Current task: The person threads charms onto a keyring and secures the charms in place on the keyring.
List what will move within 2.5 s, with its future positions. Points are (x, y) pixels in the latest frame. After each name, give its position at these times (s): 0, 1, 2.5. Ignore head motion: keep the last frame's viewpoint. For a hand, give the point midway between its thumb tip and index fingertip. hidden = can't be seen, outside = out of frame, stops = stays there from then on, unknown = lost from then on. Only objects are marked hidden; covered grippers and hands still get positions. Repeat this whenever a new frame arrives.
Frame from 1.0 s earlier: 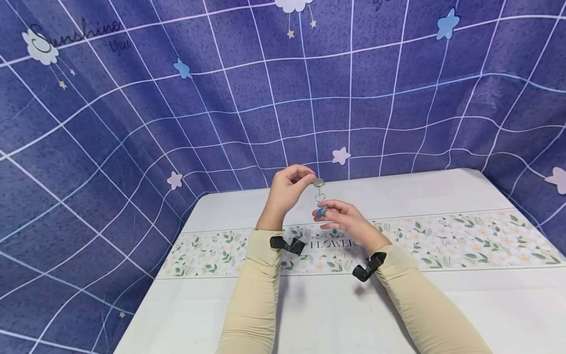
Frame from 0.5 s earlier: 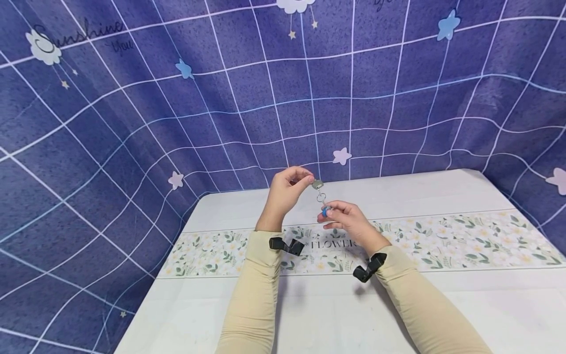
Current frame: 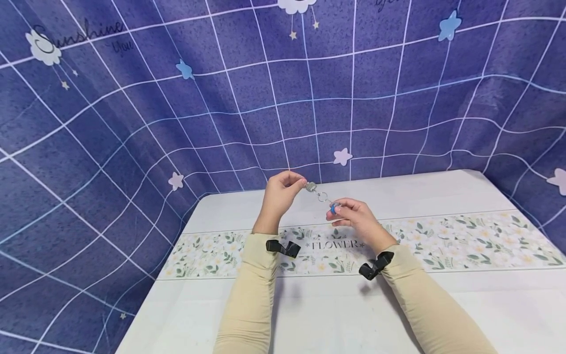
keyring with silver key and blue charm: (322, 197) (328, 203) (332, 223)
left hand: (299, 181) (298, 201) (305, 224)
right hand: (326, 207) (339, 205) (348, 222)

